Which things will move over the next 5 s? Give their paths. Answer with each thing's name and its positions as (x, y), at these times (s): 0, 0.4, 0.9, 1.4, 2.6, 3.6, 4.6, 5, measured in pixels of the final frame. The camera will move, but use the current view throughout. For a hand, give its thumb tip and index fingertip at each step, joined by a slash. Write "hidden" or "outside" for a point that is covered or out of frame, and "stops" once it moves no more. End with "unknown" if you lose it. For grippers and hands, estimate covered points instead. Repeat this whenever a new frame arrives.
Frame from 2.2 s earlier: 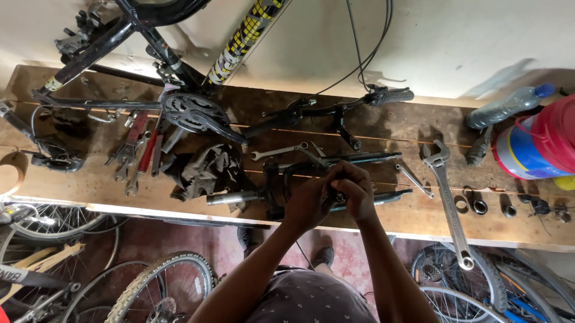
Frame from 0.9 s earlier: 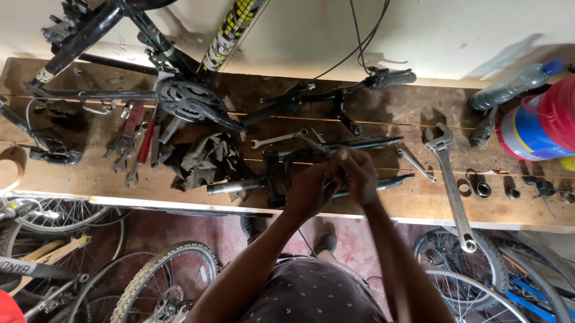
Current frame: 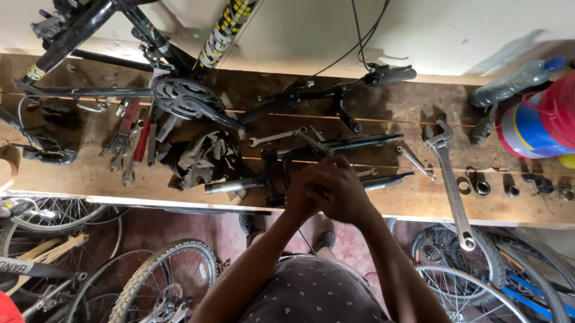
folding hex key multi-tool: (352, 175) (357, 179) (354, 178) hidden (322, 162) (353, 170) (374, 186) (368, 171)
left hand: (328, 179)/(326, 179) (339, 184)/(337, 179) (335, 184)/(338, 176) (328, 185)/(328, 176) (327, 179)/(322, 181) (335, 184)/(337, 172) (339, 184)/(337, 173) (341, 189)/(333, 172)
right hand: (304, 194)/(306, 186) (363, 185)/(369, 184) (378, 170)/(365, 180) (304, 173)/(303, 164) (312, 171)/(320, 154) (356, 170)/(360, 162) (376, 174)/(377, 168) (364, 165)/(372, 159)

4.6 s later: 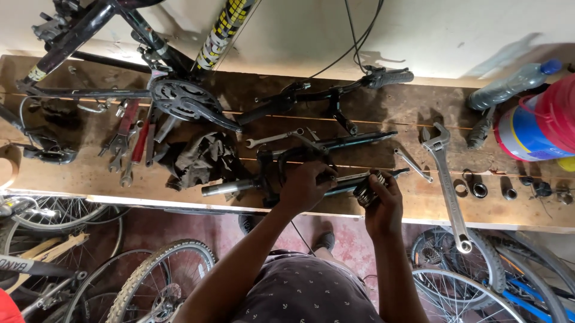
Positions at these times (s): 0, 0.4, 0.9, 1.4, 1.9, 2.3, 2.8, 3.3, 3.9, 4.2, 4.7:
folding hex key multi-tool: (370, 188) (365, 173) (341, 142) (345, 127) (340, 129) (340, 129) (338, 129) (337, 133) (325, 140) (325, 141) hidden
left hand: (336, 186)/(334, 175) (338, 191)/(330, 174) (333, 154)/(330, 141) (327, 136)/(326, 130) (329, 144)/(326, 142) (324, 147)/(323, 145) (326, 149)/(323, 146) (323, 148)/(322, 146) (321, 145)/(320, 146) (321, 145)/(317, 146) (321, 151)/(322, 149)
right hand: (372, 176)/(374, 170) (361, 167)/(368, 161) (345, 127)/(353, 131) (329, 122)/(348, 112) (325, 126)/(340, 117) (319, 128)/(335, 119) (321, 130)/(336, 118) (319, 132)/(334, 122) (312, 131)/(318, 132) (326, 123)/(331, 128) (311, 141)/(317, 143)

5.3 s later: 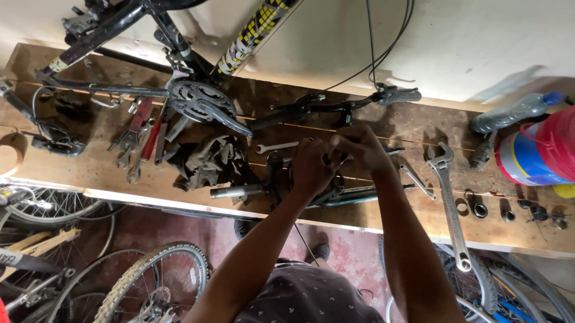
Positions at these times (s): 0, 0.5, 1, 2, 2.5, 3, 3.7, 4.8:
folding hex key multi-tool: hidden hidden hidden hidden (359, 157) (356, 151) (352, 143) (350, 156)
left hand: (336, 154)/(328, 159) (334, 151)/(327, 159) (341, 159)/(330, 157) (332, 160)/(334, 149) (336, 157)/(336, 155) (330, 154)/(328, 150) (342, 161)/(334, 152) (332, 157)/(337, 148)
right hand: (328, 139)/(330, 150) (337, 142)/(343, 141) (345, 154)/(350, 138) (328, 165)/(328, 155) (341, 149)/(354, 153) (325, 155)/(313, 144) (362, 145)/(361, 137) (331, 167)/(344, 147)

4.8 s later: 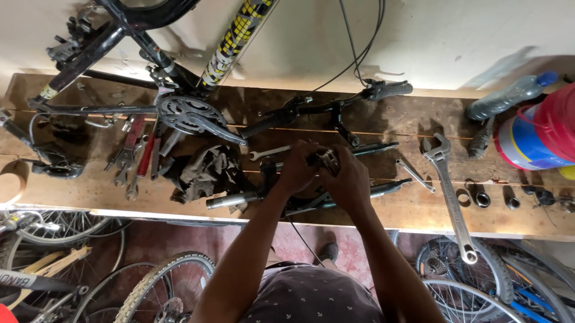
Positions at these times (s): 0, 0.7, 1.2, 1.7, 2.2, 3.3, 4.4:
folding hex key multi-tool: (330, 161) (420, 155) (421, 160) stops
left hand: (323, 159)/(327, 150) (334, 161)/(325, 154) (329, 158)/(325, 155) (336, 164)/(326, 154) (330, 161)/(328, 155) (337, 164)/(333, 149) (330, 163)/(327, 154)
right hand: (321, 170)/(333, 148) (400, 161)/(423, 150) (362, 163)/(362, 159) (335, 172)/(344, 175) stops

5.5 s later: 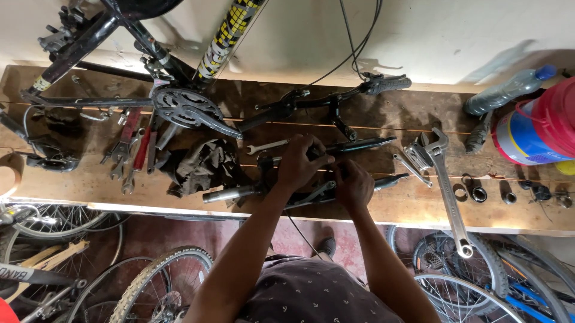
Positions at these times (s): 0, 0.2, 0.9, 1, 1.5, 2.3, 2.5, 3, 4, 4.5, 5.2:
left hand: (332, 155)/(324, 147) (332, 153)/(329, 148) (333, 157)/(330, 139) (331, 156)/(329, 146) (332, 153)/(323, 147) (314, 139)/(317, 139) (299, 138)/(308, 137) (333, 196)/(323, 176) (328, 192)/(323, 181) stops
right hand: (333, 167)/(339, 167) (334, 167)/(339, 167) (333, 166)/(338, 167) (334, 167)/(339, 167) (334, 168)/(339, 167) (335, 167)/(339, 167) (335, 167)/(338, 165) (348, 158)/(344, 168) (320, 184)/(329, 181) (326, 182)/(331, 182) (329, 182)/(331, 179)

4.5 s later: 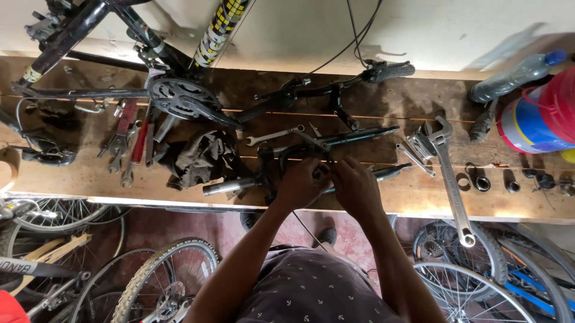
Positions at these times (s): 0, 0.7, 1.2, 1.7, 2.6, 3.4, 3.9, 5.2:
left hand: (334, 183)/(326, 172) (330, 183)/(327, 172) (285, 156)/(295, 148) (295, 168)/(298, 161) (320, 164)/(311, 171) (352, 177)/(353, 166) (391, 174)/(390, 176) (366, 183)/(361, 172)
right hand: (328, 173)/(334, 174) (332, 174)/(334, 171) (340, 171)/(341, 170) (325, 167)/(315, 163) (366, 187)/(361, 182) (368, 187)/(363, 179) (399, 184)/(399, 180) (384, 167)/(386, 163)

